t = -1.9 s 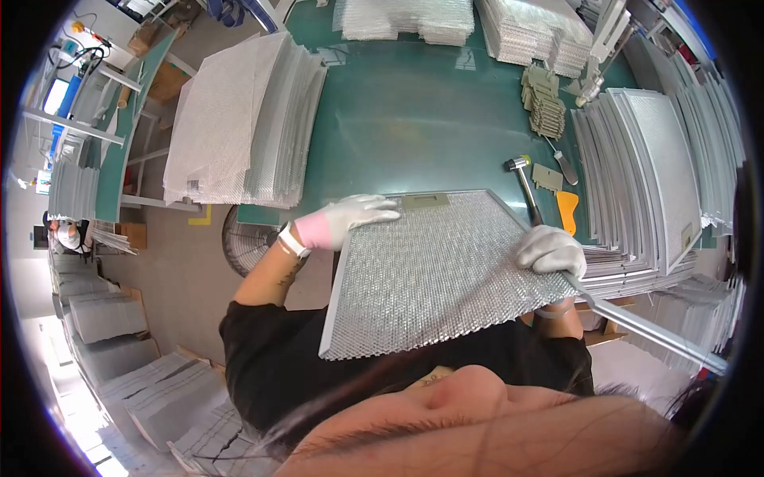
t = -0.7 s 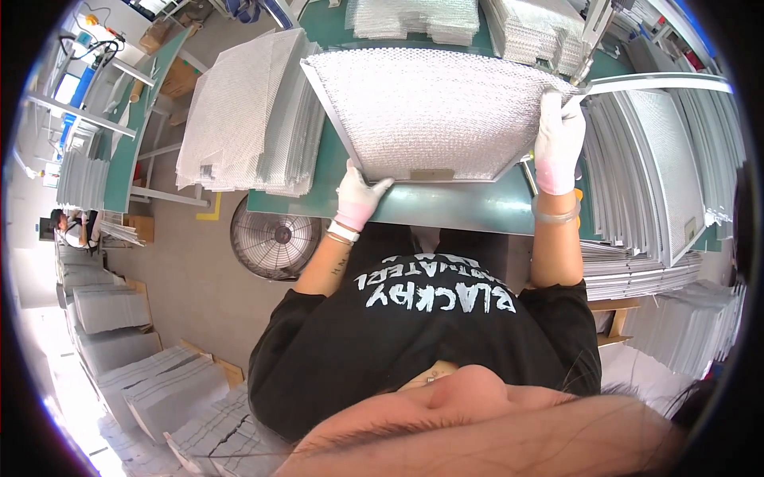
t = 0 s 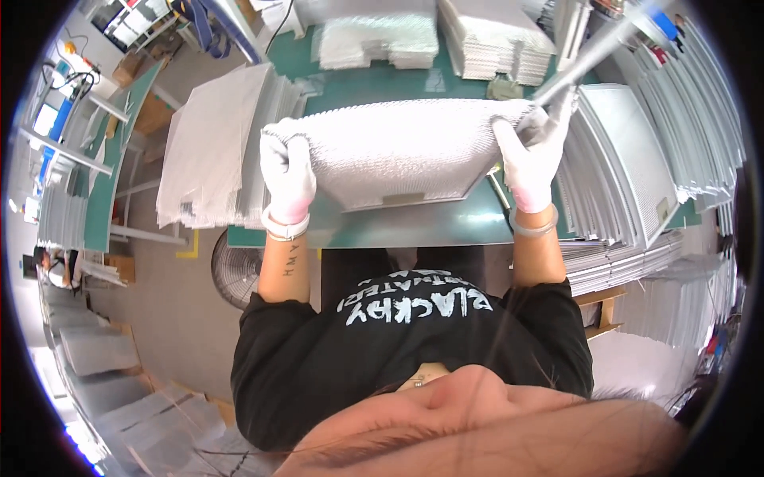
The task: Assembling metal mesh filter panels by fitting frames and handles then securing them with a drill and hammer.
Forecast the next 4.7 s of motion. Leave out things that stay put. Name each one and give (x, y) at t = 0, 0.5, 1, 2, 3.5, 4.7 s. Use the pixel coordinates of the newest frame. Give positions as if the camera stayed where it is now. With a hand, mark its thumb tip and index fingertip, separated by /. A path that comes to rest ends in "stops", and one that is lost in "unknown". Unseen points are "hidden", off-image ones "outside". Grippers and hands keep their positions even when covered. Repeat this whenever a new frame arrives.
framed metal mesh filter panel: (400, 153) (397, 165) (385, 164) (387, 140) (388, 123) (383, 115)
small mallet with black grip: (500, 194) (500, 194) (500, 194) (500, 194) (525, 195) (504, 203)
orange drill with screw feeder: (579, 24) (579, 24) (579, 24) (579, 24) (579, 24) (551, 26)
left hand: (298, 138)/(297, 142) (316, 146)/(313, 127) (330, 127)/(271, 110) (285, 104)/(266, 86) (504, 147)/(486, 131) (513, 133)/(501, 124)
right hand: (495, 124)/(557, 80) (493, 136)/(460, 106) (452, 129)/(403, 107) (519, 147)/(517, 122) (534, 223)/(528, 187) outside

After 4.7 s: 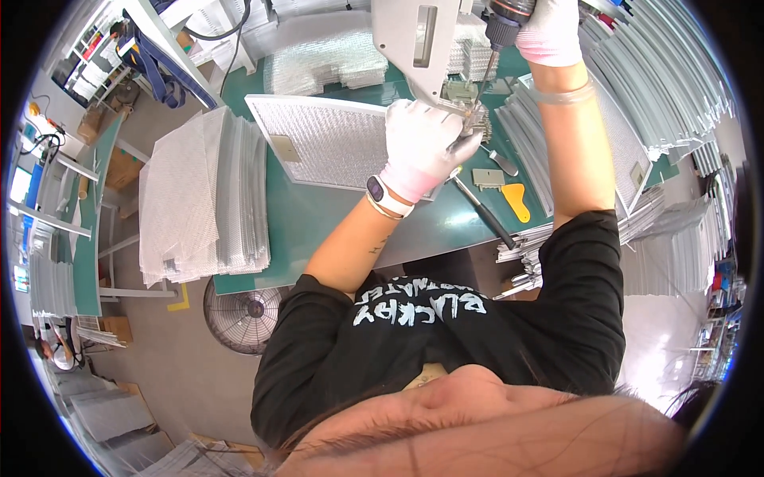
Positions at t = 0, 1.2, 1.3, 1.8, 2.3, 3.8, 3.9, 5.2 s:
framed metal mesh filter panel: (344, 143) (328, 146) (327, 147) (357, 224) (406, 258) (450, 276) (449, 274) (497, 222)
orange drill with screw feeder: (495, 24) (431, 79) (446, 69) (493, 49) (475, 82) (438, 149) (437, 144) (502, 9)
left hand: (474, 137)/(461, 131) (466, 160)/(454, 152) (469, 154)/(457, 146) (359, 317)/(353, 310) (393, 226)/(379, 228) (427, 269)/(427, 246) (425, 266)/(423, 242) (447, 194)/(449, 167)
right hand: outside (489, 6)/(411, 2) (496, 5)/(423, 5) outside (516, 20)/(480, 12) (477, 170)/(401, 137) (477, 147)/(412, 133) (572, 243)/(574, 204)

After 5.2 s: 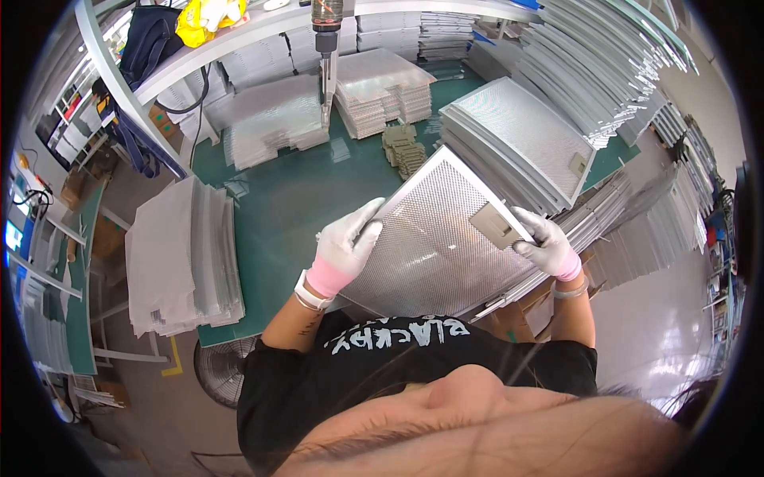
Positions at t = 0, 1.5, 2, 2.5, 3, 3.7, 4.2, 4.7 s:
framed metal mesh filter panel: (432, 244) (383, 243) (277, 211) (271, 194) (270, 198) (319, 253) (622, 95) (658, 29)
small mallet with black grip: hidden hidden (420, 228) (422, 186) (414, 192) (418, 224) (419, 238) (419, 238)
left hand: (378, 228)/(377, 204) (270, 261)/(281, 219) (292, 284)/(282, 277) (350, 228)/(322, 179) (352, 220)/(303, 176) (174, 266)/(205, 276) (194, 272)/(179, 258) (173, 291)/(153, 301)
right hand: (517, 247)/(510, 209) (484, 230)/(484, 196) (436, 239)/(442, 211) (465, 239)/(452, 199) (458, 249)/(425, 216) (413, 254)/(415, 224) (698, 180)/(714, 166) unknown

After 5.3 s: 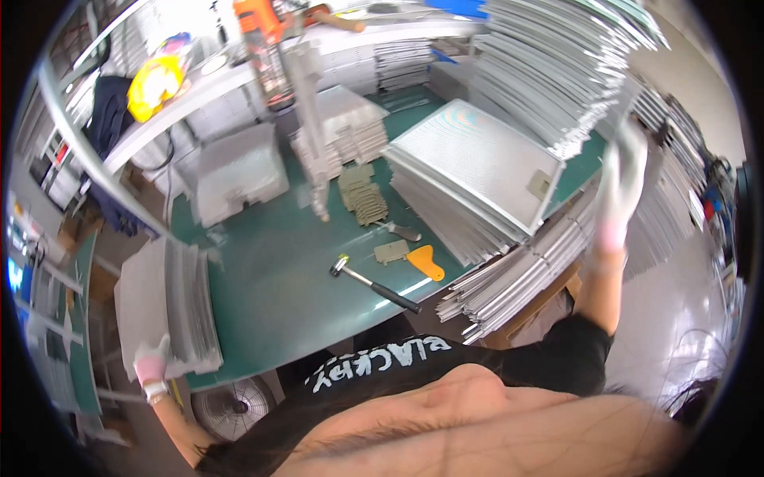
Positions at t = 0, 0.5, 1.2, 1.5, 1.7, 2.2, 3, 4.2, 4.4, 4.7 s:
notched metal mesh sheet: (143, 298) (143, 303) (193, 289) (250, 287) (269, 286) (279, 284) stops
notched metal mesh sheet: hidden hidden hidden hidden hidden (237, 172) (230, 158) (277, 277) stops
left hand: (170, 335)/(152, 346) (108, 300)/(106, 300) (235, 276)/(234, 265) (229, 331)/(231, 320) (249, 337)/(244, 326) (285, 335)/(263, 309) (186, 159)/(187, 152) (268, 321)/(245, 311) stops
right hand: (616, 150)/(622, 127) (405, 310)/(397, 303) (312, 300)/(295, 286) (305, 318)/(290, 299) (316, 313)/(303, 291) (321, 309)/(310, 281) (323, 310)/(314, 280) (336, 296)/(330, 269) stops

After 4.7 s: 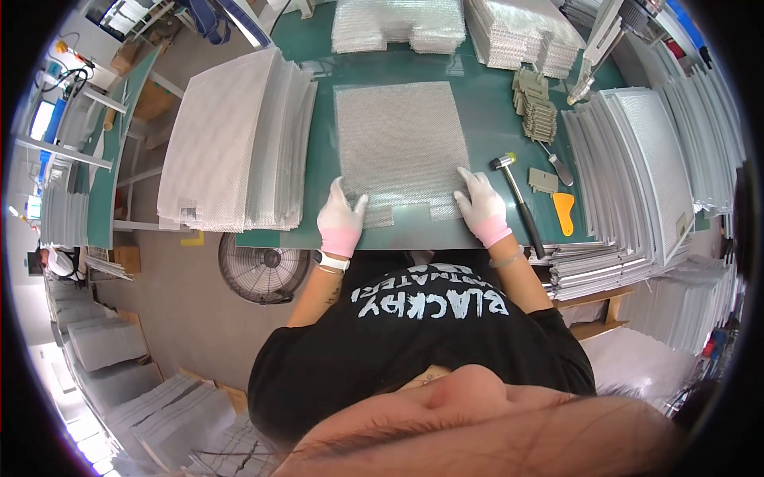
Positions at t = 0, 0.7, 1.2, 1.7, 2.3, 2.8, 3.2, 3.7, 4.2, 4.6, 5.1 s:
notched metal mesh sheet: (525, 17) (525, 17) outside (407, 111) (407, 149) (406, 148) (414, 181) stops
olive plastic filter handle: (543, 181) (543, 181) (543, 181) (543, 181) (543, 181) (543, 181) (542, 176) (423, 283) (427, 261) (426, 266) (427, 257)
left hand: (366, 196)/(339, 178) (365, 196)/(352, 164) (383, 194)/(378, 172) (374, 192)/(361, 165) (382, 198)/(354, 164) (380, 198)/(354, 160) (383, 231)/(376, 194) (389, 250)/(397, 253) (396, 250)/(402, 251) (416, 257)/(421, 262) (415, 291)/(425, 288)
right hand: (458, 194)/(461, 169) (497, 58)/(515, 48) (530, 24)/(566, 9) (494, 182)/(519, 136) (466, 193)/(476, 164) (472, 189)/(478, 167) (547, 189)/(547, 165) (429, 285)/(428, 263) (432, 255)/(430, 249) (452, 244)/(446, 249) (443, 252)/(431, 252)

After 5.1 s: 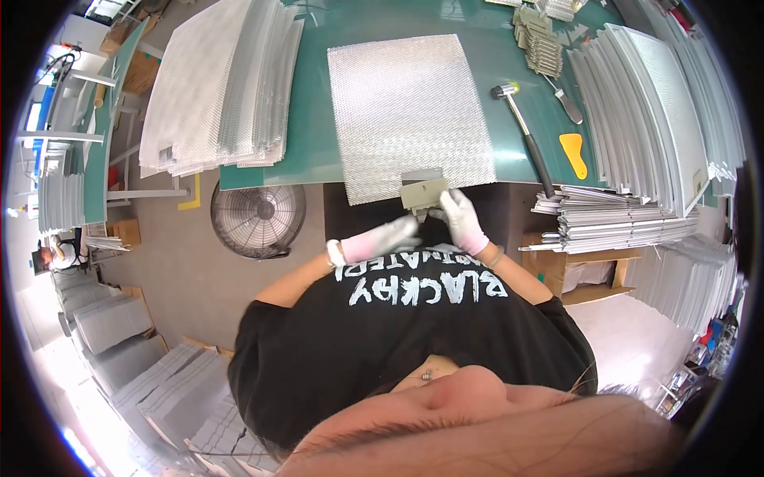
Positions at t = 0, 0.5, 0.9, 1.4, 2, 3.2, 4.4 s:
notched metal mesh sheet: (408, 114) (427, 130) (426, 137) (428, 135) (434, 132) (431, 105) (431, 105)
olive plastic filter handle: (424, 193) (463, 206) (464, 210) (467, 206) (465, 195) (451, 167) (451, 167)
aluminium frame strip: hidden hidden hidden hidden hidden (522, 215) (498, 203)
left hand: (411, 232)/(422, 230) (459, 185)/(467, 148) (457, 189)/(466, 156) (452, 190)/(462, 157) (449, 177)/(461, 148) (481, 240)/(488, 232) (380, 155)/(353, 121)
right hand: (442, 190)/(430, 192) (471, 196)/(457, 194) (475, 191)/(466, 192) (466, 187)/(460, 194) (452, 183)/(442, 183) (460, 231)/(462, 226) (490, 70)/(494, 69)

